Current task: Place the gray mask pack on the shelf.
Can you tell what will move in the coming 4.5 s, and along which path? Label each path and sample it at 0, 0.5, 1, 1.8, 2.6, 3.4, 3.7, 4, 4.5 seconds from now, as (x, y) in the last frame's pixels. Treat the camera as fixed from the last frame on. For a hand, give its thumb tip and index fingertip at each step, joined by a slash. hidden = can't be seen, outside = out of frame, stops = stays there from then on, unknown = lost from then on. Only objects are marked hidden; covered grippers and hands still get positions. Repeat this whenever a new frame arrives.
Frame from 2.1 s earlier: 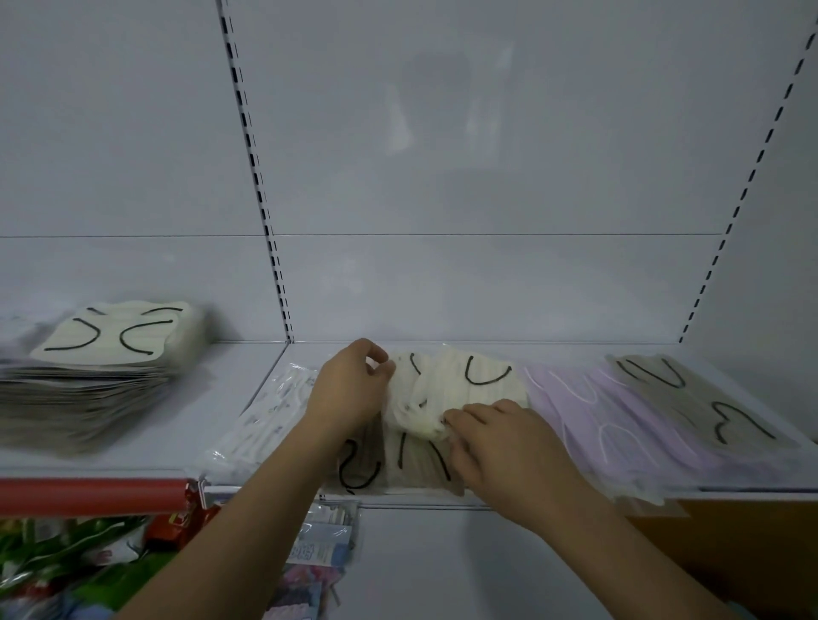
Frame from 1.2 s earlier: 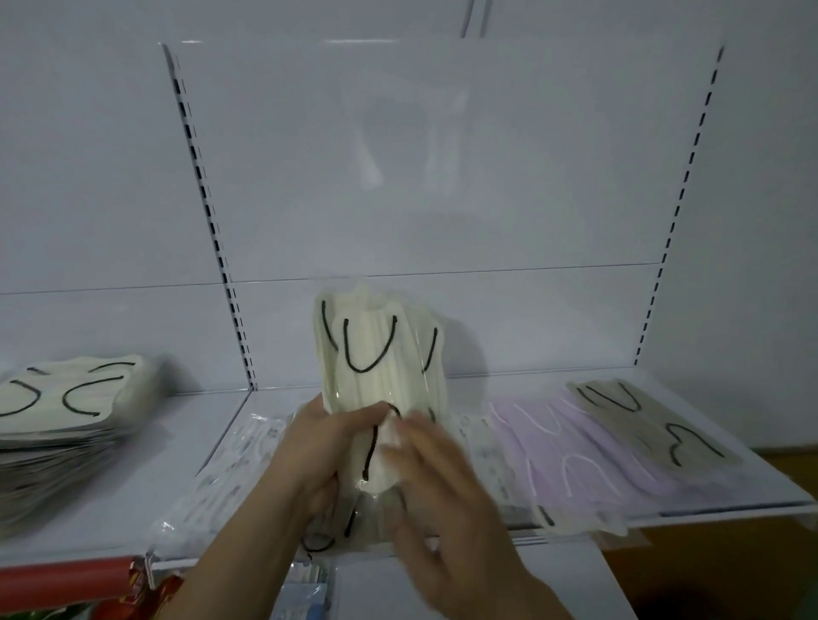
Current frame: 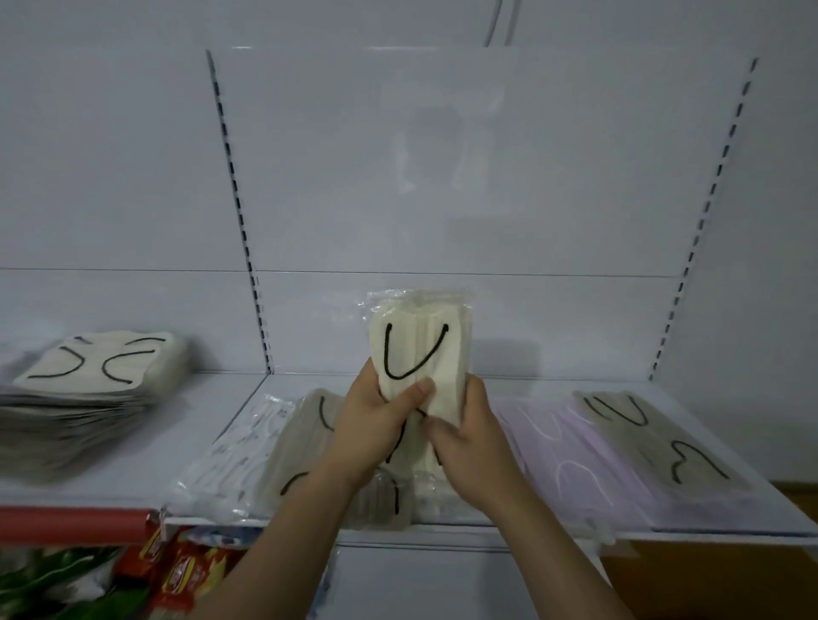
cream mask pack with black loops: (419, 364) (299, 355) (128, 297) (143, 349) (159, 357) (153, 355) (155, 352) (144, 356) (152, 352)
left hand: (430, 379)/(418, 347) (224, 321)/(203, 312) outside (81, 380)/(122, 327) (97, 381)/(127, 332) (87, 376)/(119, 332) (84, 378)/(115, 328) (72, 384)/(107, 319) (78, 373)/(109, 318)
right hand: (425, 414)/(435, 387) (346, 371)/(358, 351) (113, 318)/(131, 322) (77, 370)/(114, 325) (108, 376)/(137, 330) (102, 381)/(132, 332) (107, 381)/(138, 326) (82, 378)/(128, 319) (109, 364)/(140, 323)

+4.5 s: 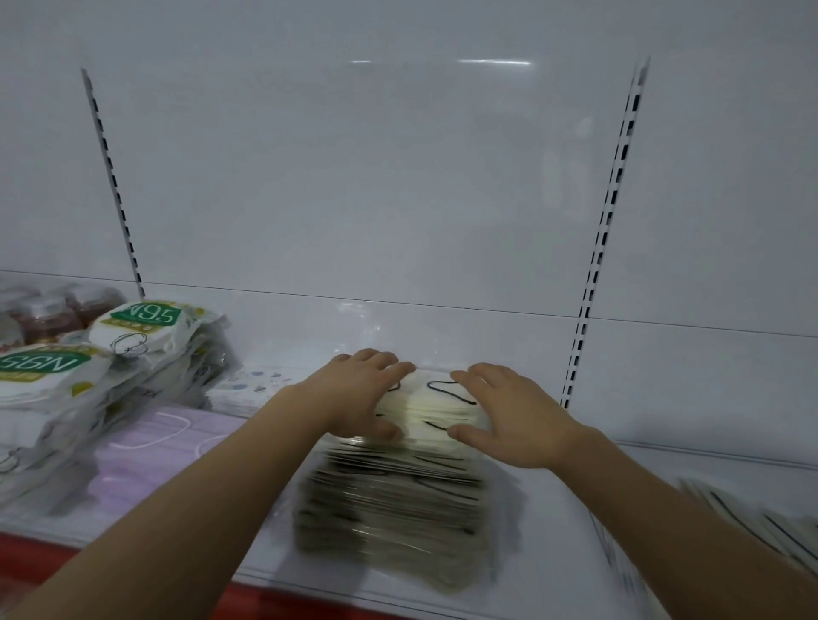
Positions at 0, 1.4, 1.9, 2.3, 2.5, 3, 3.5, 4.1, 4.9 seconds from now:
cream mask pack with black loops: (428, 398) (421, 399) (436, 398) (399, 390) stops
gray mask pack with black loops: (760, 527) (760, 527) (760, 527) (760, 527) (760, 527) (794, 591) (792, 556) (796, 588) (817, 578)
left hand: (401, 428)/(413, 361) (404, 387)/(401, 361) (425, 386)/(416, 351) (566, 373)/(557, 361) (671, 418)/(658, 421) (781, 548)/(744, 525) (733, 545)/(741, 527) (769, 547)/(758, 582) (802, 568)/(797, 556)
right hand: (449, 424)/(452, 370) (429, 399)/(441, 367) (453, 396)/(462, 362) (587, 397)/(590, 360) (698, 426)/(691, 394) outside outside outside outside

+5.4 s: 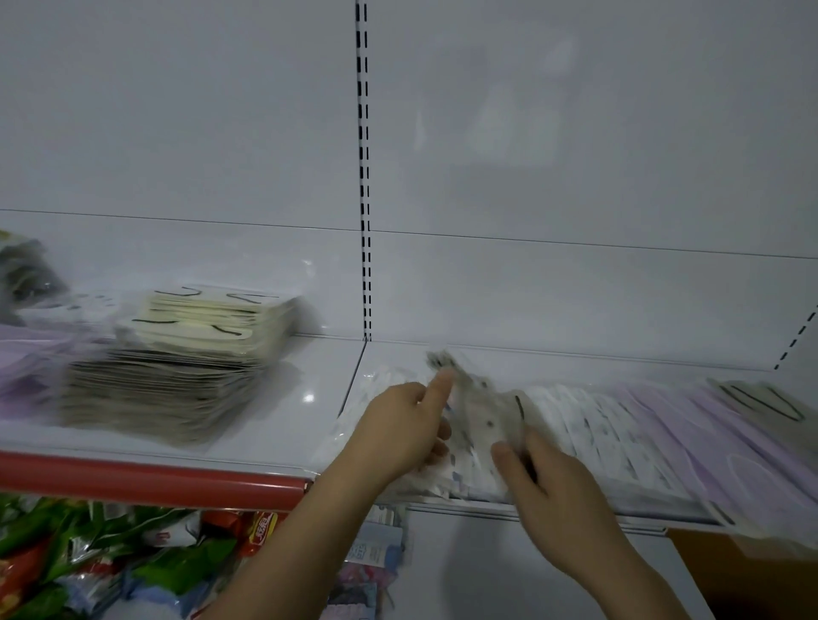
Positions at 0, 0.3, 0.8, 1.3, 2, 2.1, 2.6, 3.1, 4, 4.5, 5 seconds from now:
gray mask pack with black loops: (486, 419) (495, 433) (485, 393) (511, 373) (325, 327) (277, 304) (169, 301) (97, 343) (47, 354) (34, 347) (27, 349)
left hand: (452, 369)/(449, 416) (461, 429)/(446, 427) (468, 393)/(459, 392) (514, 377)/(493, 345) (221, 308)/(225, 304) (171, 337)/(171, 313) (173, 420)/(179, 367) (150, 446)/(155, 374) (152, 423)/(144, 369) (164, 408)/(156, 348) (157, 404)/(152, 353)
right hand: (489, 443)/(501, 462) (520, 551)/(515, 458) (459, 502)/(469, 433) (499, 403)/(519, 365) (374, 341)/(366, 345) (336, 316)/(326, 318) (257, 315)/(247, 312) (212, 346)/(229, 346) (153, 357)/(181, 365) (157, 359)/(172, 344) (149, 349)/(147, 339)

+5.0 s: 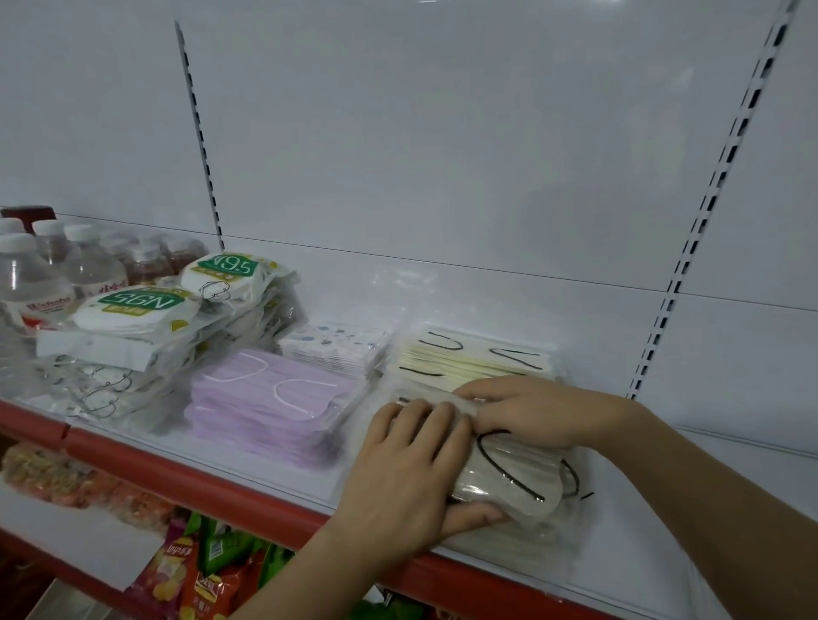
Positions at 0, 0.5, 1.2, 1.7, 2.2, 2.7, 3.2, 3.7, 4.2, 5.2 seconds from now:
left hand: (502, 500)/(458, 422) (505, 502)/(454, 427) (518, 507)/(467, 434) (515, 515)/(470, 430) (513, 511)/(469, 426) (510, 509)/(466, 425) (519, 518)/(470, 419) (593, 464)/(547, 406) outside outside
right hand: (470, 422)/(445, 401) (477, 412)/(480, 408) (493, 388)/(489, 362) (458, 398)/(436, 344) (457, 372)/(439, 334) (450, 371)/(450, 335) (481, 350)/(486, 305) (590, 397)/(586, 379) outside outside

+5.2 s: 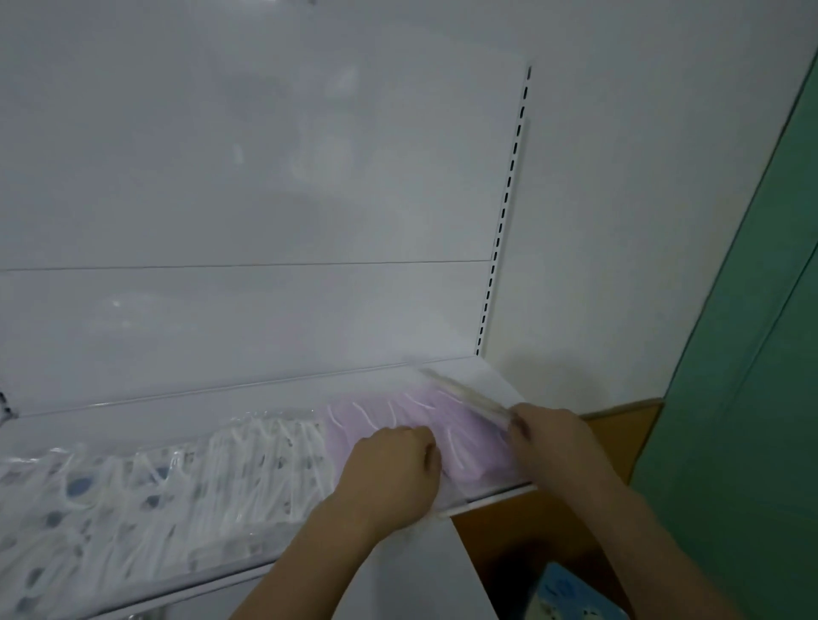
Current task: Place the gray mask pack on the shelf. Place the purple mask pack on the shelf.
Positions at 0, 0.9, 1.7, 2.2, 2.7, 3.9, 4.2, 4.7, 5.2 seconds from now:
gray mask pack with bent black loops: (470, 398) (235, 490) outside outside outside hidden hidden hidden hidden
purple mask pack: (428, 432) (428, 432) (428, 432) (428, 432) (428, 432) (403, 445) (405, 441) (424, 449) (400, 435)
left hand: (428, 443)/(421, 469) (230, 448)/(235, 448) unknown
right hand: (514, 418)/(518, 437) (290, 493)/(292, 484) outside outside outside (438, 444)/(461, 412) (402, 455)/(428, 417) (379, 518)/(401, 418) (439, 425)/(440, 438)

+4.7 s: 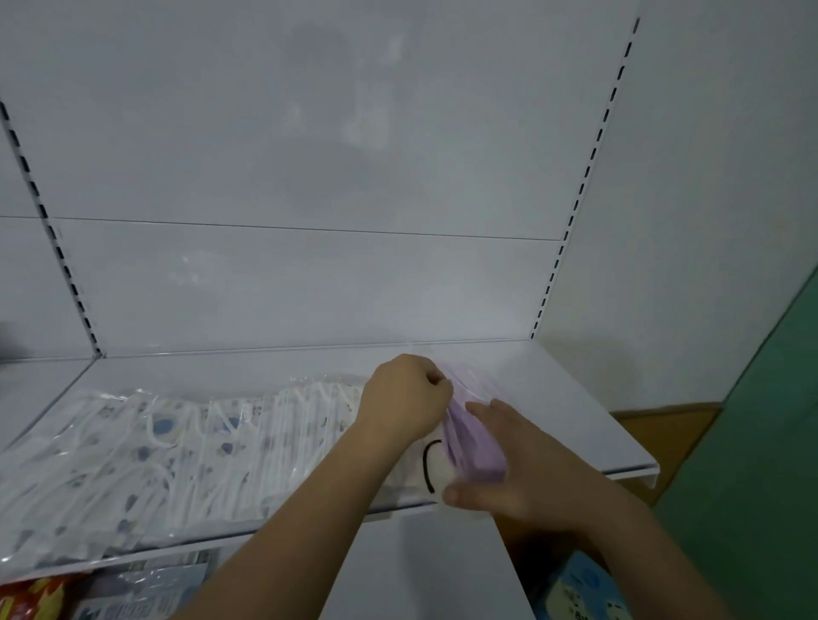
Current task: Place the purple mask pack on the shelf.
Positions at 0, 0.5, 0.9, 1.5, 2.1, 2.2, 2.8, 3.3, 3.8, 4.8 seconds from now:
purple mask pack: (470, 428) (437, 411) (409, 416) (415, 410) (416, 406) (412, 397) (469, 336) (475, 363) (475, 355) (462, 398)
left hand: (436, 378)/(440, 390) (410, 368)/(403, 396) (402, 394)/(400, 422) (410, 392)/(410, 400) (461, 383)/(453, 401) (481, 387)/(464, 395) (576, 368)/(565, 339) (595, 359)/(546, 324) (597, 352)/(554, 331) (536, 396)/(508, 356)
right hand: (441, 491)/(462, 396) (506, 408)/(501, 420) (500, 424)/(513, 454) (476, 476)/(467, 426) (497, 445)/(488, 402) (514, 425)/(496, 413) (580, 364)/(594, 319) (590, 363)/(599, 321) (561, 393)/(569, 354) (591, 398)/(593, 381)

